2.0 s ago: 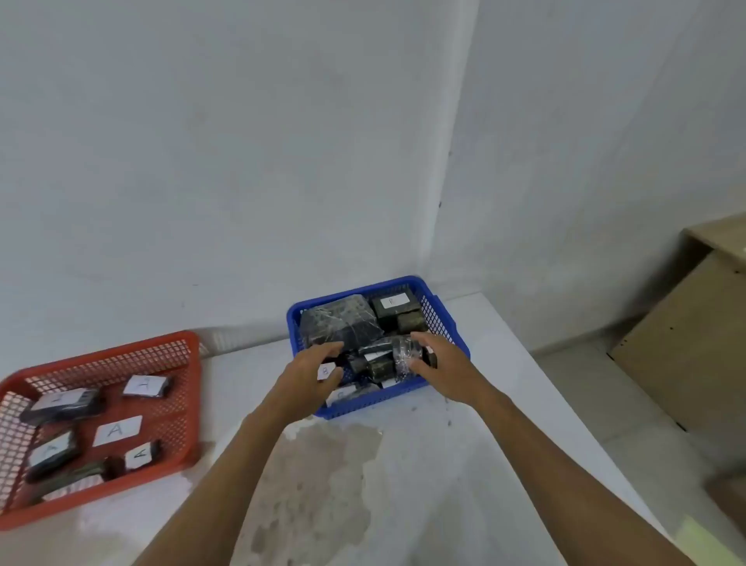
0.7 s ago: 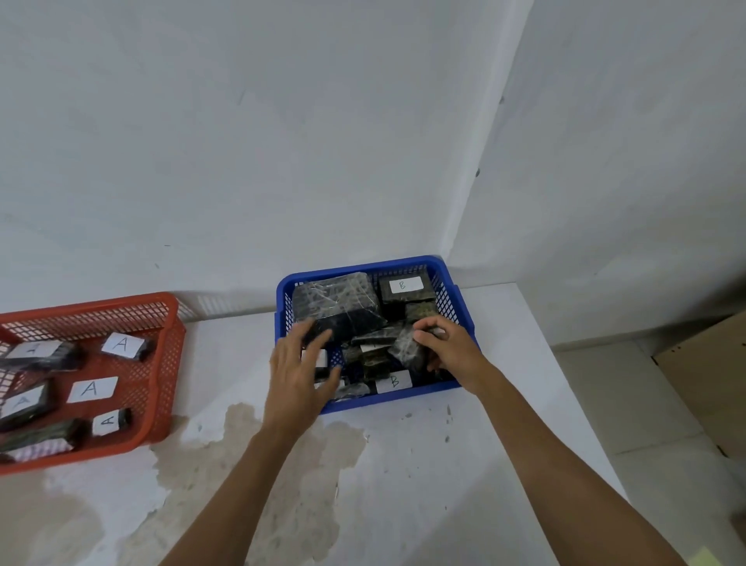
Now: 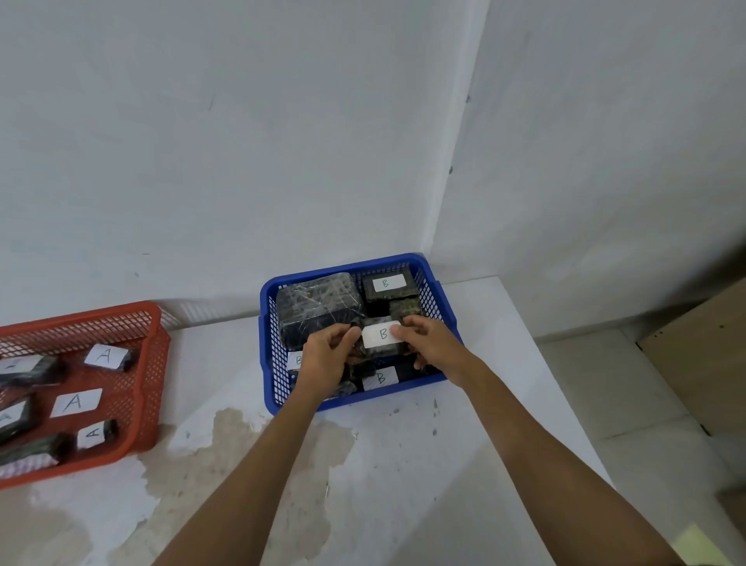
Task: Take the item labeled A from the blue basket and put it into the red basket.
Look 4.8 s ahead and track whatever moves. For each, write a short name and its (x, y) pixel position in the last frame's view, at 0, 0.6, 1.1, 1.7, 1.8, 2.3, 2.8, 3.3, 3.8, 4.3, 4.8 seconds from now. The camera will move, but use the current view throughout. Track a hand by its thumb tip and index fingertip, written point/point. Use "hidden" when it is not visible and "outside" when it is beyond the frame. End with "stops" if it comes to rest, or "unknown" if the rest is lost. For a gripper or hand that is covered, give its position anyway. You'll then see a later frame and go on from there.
medium wrapped block labeled B: (381, 336) (395, 361) (396, 368) stops
long thin wrapped stick labeled A: (367, 334) (367, 334) (367, 334) (373, 335) (373, 334) (377, 338) (377, 335) (285, 347) (140, 380) (94, 360) (122, 369)
left hand: (355, 331)/(361, 330) (287, 356)/(268, 326) (283, 358)/(267, 340) (284, 359)/(266, 340) (284, 359)/(266, 340) (279, 356)/(268, 339) (274, 362)/(268, 345) (195, 391)/(208, 377) outside/(20, 409) outside outside
right hand: (392, 328)/(393, 326) (404, 354)/(405, 342) (404, 352)/(412, 343) (403, 338)/(402, 320) (402, 338)/(400, 320) (407, 326)/(404, 328) (404, 330)/(402, 326) (317, 351)/(316, 349) (155, 393)/(161, 395) (97, 370)/(105, 377) (111, 391)/(135, 392)

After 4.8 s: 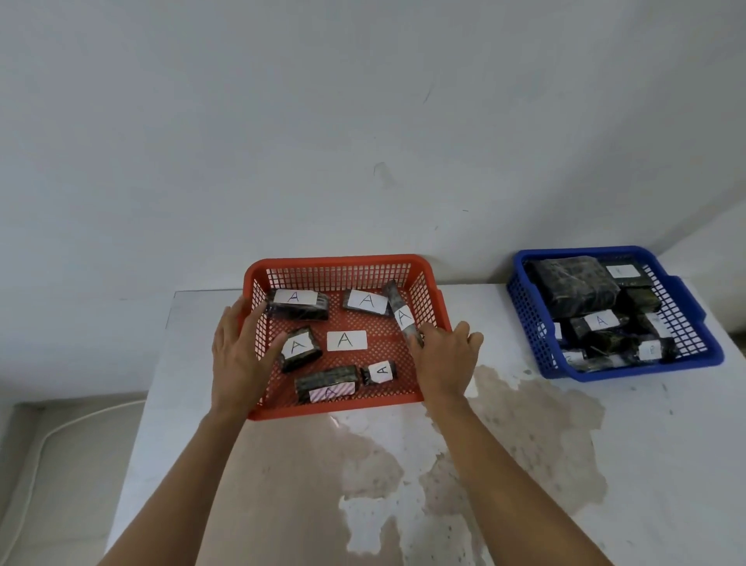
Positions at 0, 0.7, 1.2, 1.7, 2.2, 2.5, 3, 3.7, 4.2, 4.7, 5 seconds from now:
long wide wrapped bar labeled A: (600, 322) (600, 322) (600, 322) (600, 322) (600, 322) (600, 322) (600, 321) (590, 322) (633, 320) (666, 307) (638, 317)
left hand: (284, 335)/(262, 303) (286, 336)/(262, 303) (286, 337)/(263, 304) (355, 334)/(351, 308) (555, 353)/(560, 332) (588, 336)/(580, 306) (575, 329)/(552, 289) (575, 329)/(554, 289) (571, 330)/(548, 291) (570, 344)/(544, 304) (571, 343)/(549, 310)
right hand: (410, 334)/(427, 338) (391, 343)/(408, 318) (395, 339)/(409, 305) (466, 324)/(473, 306) (615, 351)/(611, 337) (648, 333)/(643, 320) (624, 317)/(631, 316) (620, 315)/(626, 311) (663, 311)/(665, 298) (704, 301)/(698, 289) (674, 308)/(667, 300)

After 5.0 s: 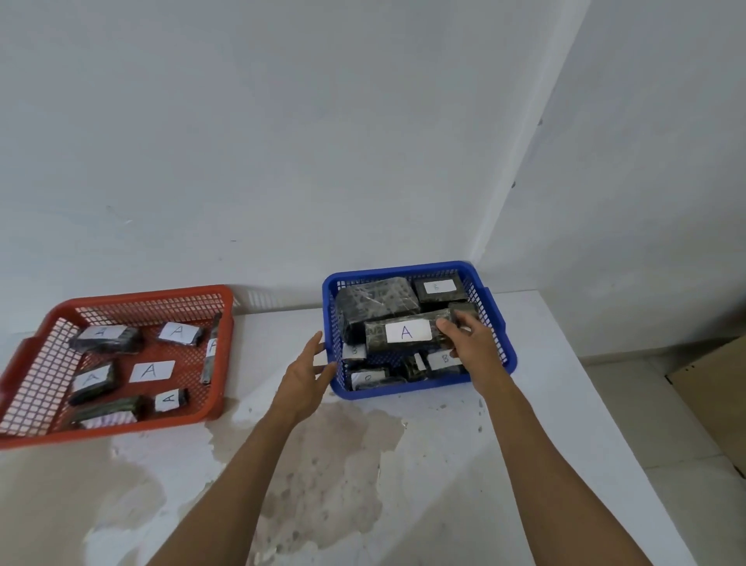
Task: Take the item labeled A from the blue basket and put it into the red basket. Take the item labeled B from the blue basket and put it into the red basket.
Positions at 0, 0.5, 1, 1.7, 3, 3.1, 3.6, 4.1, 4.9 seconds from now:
long wide wrapped bar labeled A: (408, 331) (268, 348) (152, 355) (163, 351) (148, 354) stops
left hand: (333, 361)/(321, 330) (157, 376)/(170, 366) (25, 387)/(31, 370) (46, 378)/(36, 350) (117, 363)/(120, 336) (175, 364)/(182, 339) (331, 350)/(320, 321) (342, 345)/(324, 310) (356, 325)/(348, 284)
right hand: (439, 320)/(444, 313) (298, 330)/(305, 321) (176, 339)/(199, 332) (188, 342)/(203, 339) (212, 329)/(225, 322) (256, 338)/(270, 330) (401, 343)/(411, 332) (393, 327)/(403, 288) (398, 308)/(406, 284)

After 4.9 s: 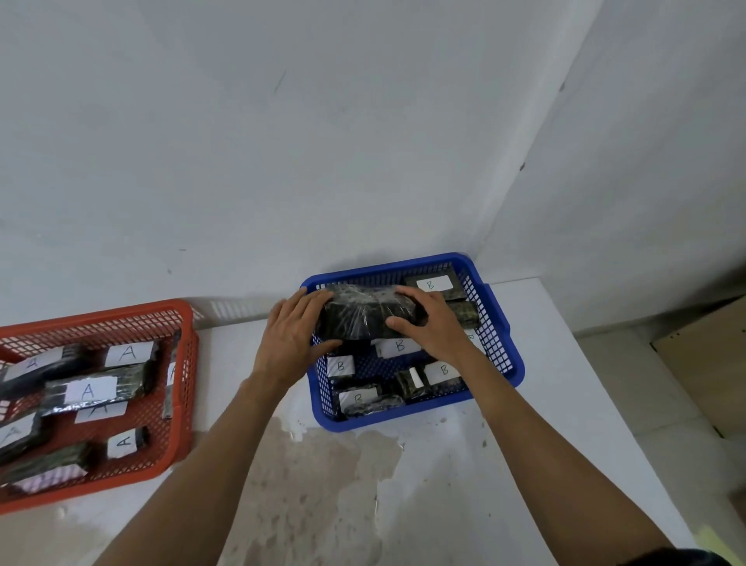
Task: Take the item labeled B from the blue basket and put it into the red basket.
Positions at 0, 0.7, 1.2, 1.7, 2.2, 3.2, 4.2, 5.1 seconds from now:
large flat wrapped package labeled A: (366, 313) (376, 314) (370, 317) (231, 340) (80, 408) (88, 422) stops
small olive wrapped block labeled A: (464, 313) (464, 313) (464, 313) (464, 313) (464, 313) (464, 313) (457, 316) (458, 329)
left hand: (340, 342)/(327, 293) (331, 299)/(325, 317) (319, 328)/(310, 309) (153, 375)/(162, 359) outside (151, 408)/(162, 385) (336, 367)/(310, 325) (334, 369)/(307, 326)
right hand: (387, 320)/(395, 288) (401, 283)/(405, 289) (397, 298)/(398, 311) (257, 317)/(273, 321) (101, 384)/(133, 370) (232, 392)/(238, 390) (456, 337)/(455, 311) (457, 340)/(460, 314)

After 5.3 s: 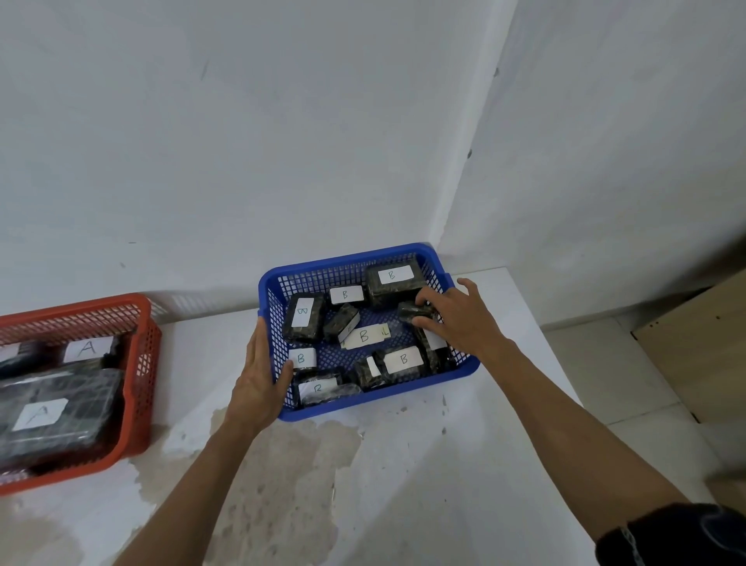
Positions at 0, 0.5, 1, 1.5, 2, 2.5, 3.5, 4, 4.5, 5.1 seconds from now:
small olive wrapped block labeled A: (416, 312) (414, 312) (413, 309) (296, 334) (44, 412) outside outside stops
small wrapped block labeled B: (369, 371) (369, 371) (369, 371) (369, 371) (369, 371) (369, 371) (369, 371) (369, 371) (365, 373) (352, 355)
left hand: (290, 359)/(261, 317) (290, 359)/(262, 317) (289, 360)/(261, 317) (230, 361)/(233, 343) (3, 416)/(17, 394) outside (103, 377)/(109, 367) (282, 372)/(279, 359) (324, 367)/(311, 353) (333, 375)/(328, 359)
right hand: (414, 314)/(421, 302) (418, 308)/(421, 302) (420, 297)/(417, 296) (302, 324)/(300, 319) (36, 401)/(41, 399) (88, 373)/(141, 339) (205, 371)/(200, 363) (378, 373)/(366, 356) (368, 378)/(368, 360) (352, 351)/(353, 345)

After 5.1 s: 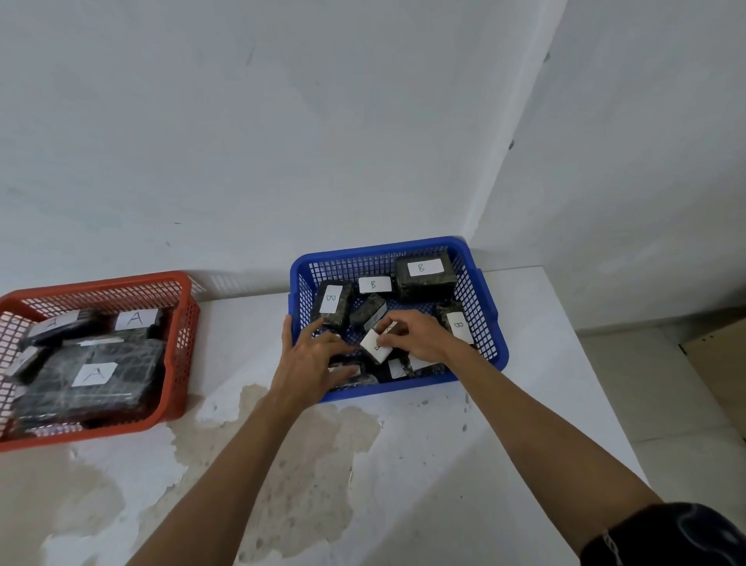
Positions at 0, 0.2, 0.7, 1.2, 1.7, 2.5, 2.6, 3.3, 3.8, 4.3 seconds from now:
small slim wrapped packet labeled A: (362, 379) (358, 379) (353, 375) (346, 379) (343, 364) (235, 332) (181, 343) outside (36, 395) hidden
left hand: (357, 362)/(353, 347) (350, 379)/(344, 366) (350, 361)/(340, 360) (328, 353)/(322, 321) (308, 347)/(310, 345) (216, 345)/(221, 350) (160, 357)/(165, 361) outside (6, 398)/(14, 400) (24, 383)/(36, 379)
right hand: (377, 341)/(378, 335) (384, 327)/(386, 324) (374, 350)/(376, 339) (359, 369)/(364, 357) (351, 365)/(360, 354) (242, 315)/(239, 297) (185, 328)/(184, 312) (126, 354)/(154, 329) (134, 362)/(164, 335) (150, 360)/(158, 339)

